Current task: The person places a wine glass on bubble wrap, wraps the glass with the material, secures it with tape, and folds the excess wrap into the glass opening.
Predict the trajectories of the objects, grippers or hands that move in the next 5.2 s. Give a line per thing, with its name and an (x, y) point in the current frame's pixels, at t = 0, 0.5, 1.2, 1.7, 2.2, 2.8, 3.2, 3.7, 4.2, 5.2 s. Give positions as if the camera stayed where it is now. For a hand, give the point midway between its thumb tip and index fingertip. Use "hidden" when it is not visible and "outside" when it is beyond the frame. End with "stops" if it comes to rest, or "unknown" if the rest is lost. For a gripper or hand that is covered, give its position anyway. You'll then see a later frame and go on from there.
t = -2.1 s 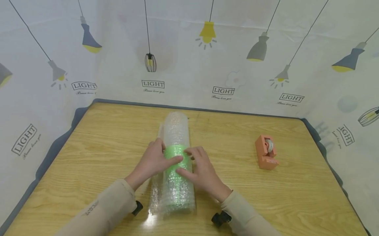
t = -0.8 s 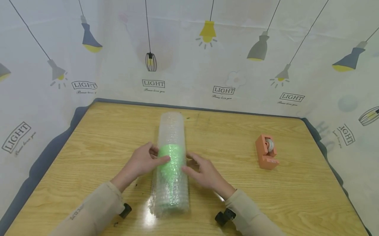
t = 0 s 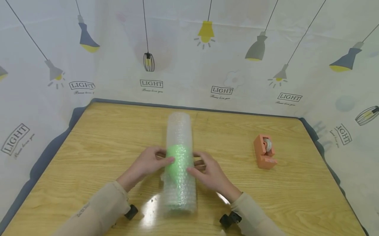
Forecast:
green wine glass: (180, 169) (186, 170) (191, 169) (187, 170) (185, 169) (189, 169) (189, 169) (187, 169) (183, 169) (188, 169)
bubble wrap sheet: (180, 164) (186, 165) (191, 164) (187, 164) (185, 164) (189, 164) (189, 163) (187, 163) (183, 163) (188, 164)
left hand: (172, 154) (177, 156) (180, 155) (175, 155) (173, 156) (180, 152) (184, 155) (180, 151) stops
right hand: (190, 159) (194, 157) (199, 154) (199, 154) (197, 156) (198, 155) (197, 155) (196, 156) stops

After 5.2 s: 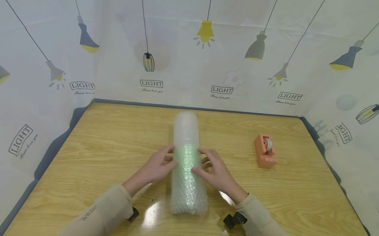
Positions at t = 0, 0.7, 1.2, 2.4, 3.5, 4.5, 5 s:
green wine glass: (188, 169) (187, 170) (186, 170) (181, 169) (179, 169) hidden hidden
bubble wrap sheet: (188, 164) (187, 164) (185, 164) (181, 164) (179, 165) hidden hidden
left hand: (178, 151) (183, 152) (192, 154) (187, 158) (184, 158) unknown
right hand: (195, 157) (194, 158) (194, 158) (205, 155) (268, 150) (265, 156) (267, 149)

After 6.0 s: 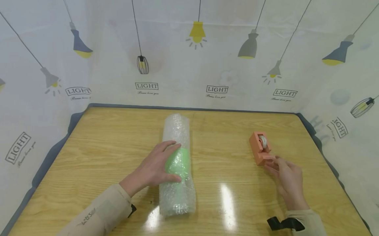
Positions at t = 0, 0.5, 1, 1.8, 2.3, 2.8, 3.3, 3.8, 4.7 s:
piece of clear tape: (273, 160) (271, 162) (271, 162) (272, 163) (269, 166) (251, 168) (234, 164) (219, 161) (192, 157)
right hand: (268, 157) (264, 163) (266, 162) (270, 166) (264, 167) (247, 167) (231, 162) (218, 162) (193, 158)

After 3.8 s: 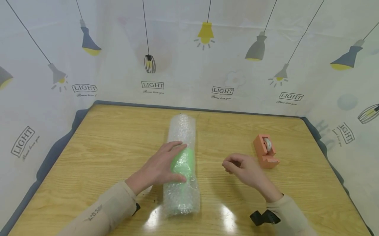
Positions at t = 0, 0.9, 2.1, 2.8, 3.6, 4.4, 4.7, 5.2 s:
piece of clear tape: (224, 163) (197, 157) (182, 158) (181, 158) (182, 158) (183, 158) (184, 158) hidden
right hand: (223, 164) (198, 159) (187, 158) (187, 159) (189, 159) (192, 159) (193, 159) (191, 156)

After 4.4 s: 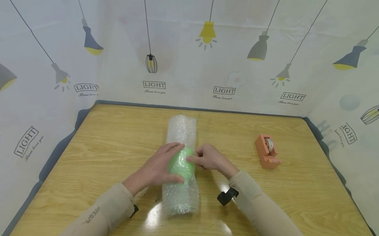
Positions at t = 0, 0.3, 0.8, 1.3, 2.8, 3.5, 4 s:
green wine glass: (181, 170) (181, 170) (180, 170) (180, 171) (191, 173) stops
bubble wrap sheet: (181, 165) (180, 165) (180, 165) (180, 165) (190, 167) stops

